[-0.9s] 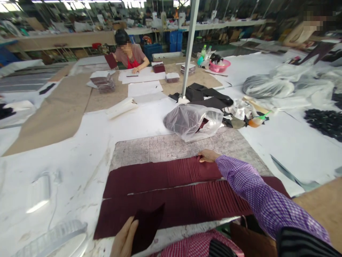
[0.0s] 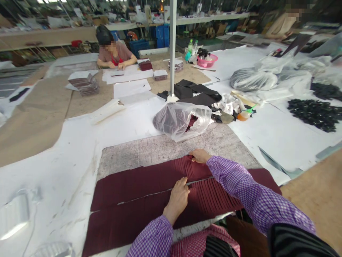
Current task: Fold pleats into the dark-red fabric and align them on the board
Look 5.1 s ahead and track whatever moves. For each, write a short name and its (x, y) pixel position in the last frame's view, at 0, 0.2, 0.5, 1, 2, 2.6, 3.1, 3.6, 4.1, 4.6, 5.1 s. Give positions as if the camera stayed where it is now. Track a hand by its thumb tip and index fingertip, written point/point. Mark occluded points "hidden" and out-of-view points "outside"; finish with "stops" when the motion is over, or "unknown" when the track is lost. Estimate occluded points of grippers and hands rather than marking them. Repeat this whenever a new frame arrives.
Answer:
long pleated dark-red fabric strip: (155, 180) (156, 181) (155, 179) (155, 179) (156, 179) (156, 179) (157, 179) (157, 179) (159, 178) (161, 178) (162, 178)
right hand: (191, 159)/(192, 157) (191, 158)/(189, 152) (193, 163)/(192, 161) (200, 161)/(198, 159) (185, 159)/(184, 156) (184, 159)/(183, 155) (184, 161)/(182, 158) (184, 161)/(183, 158) (188, 160)/(185, 156) (196, 157)/(197, 155) (194, 157)/(195, 154)

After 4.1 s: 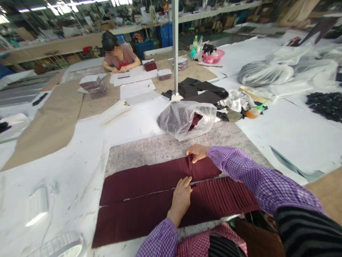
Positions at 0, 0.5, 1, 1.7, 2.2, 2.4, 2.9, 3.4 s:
left hand: (190, 189)/(193, 184) (190, 189)/(192, 188) (190, 189)/(193, 187) (194, 188)/(196, 189) (193, 188)/(196, 185) (193, 191)/(196, 190) unknown
right hand: (191, 160)/(189, 155) (200, 157)/(201, 154) (199, 156)/(199, 154) (197, 159)/(195, 154) (196, 158)/(196, 155) (189, 158)/(188, 149) (200, 157)/(203, 148) unknown

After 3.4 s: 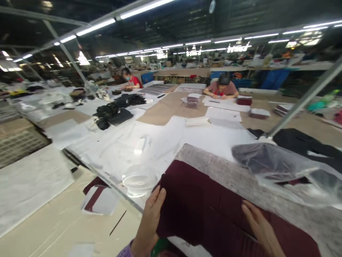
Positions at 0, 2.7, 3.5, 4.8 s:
long pleated dark-red fabric strip: (243, 207) hidden (215, 200) (214, 197)
left hand: (165, 189)/(163, 183) (197, 211)/(198, 205) stops

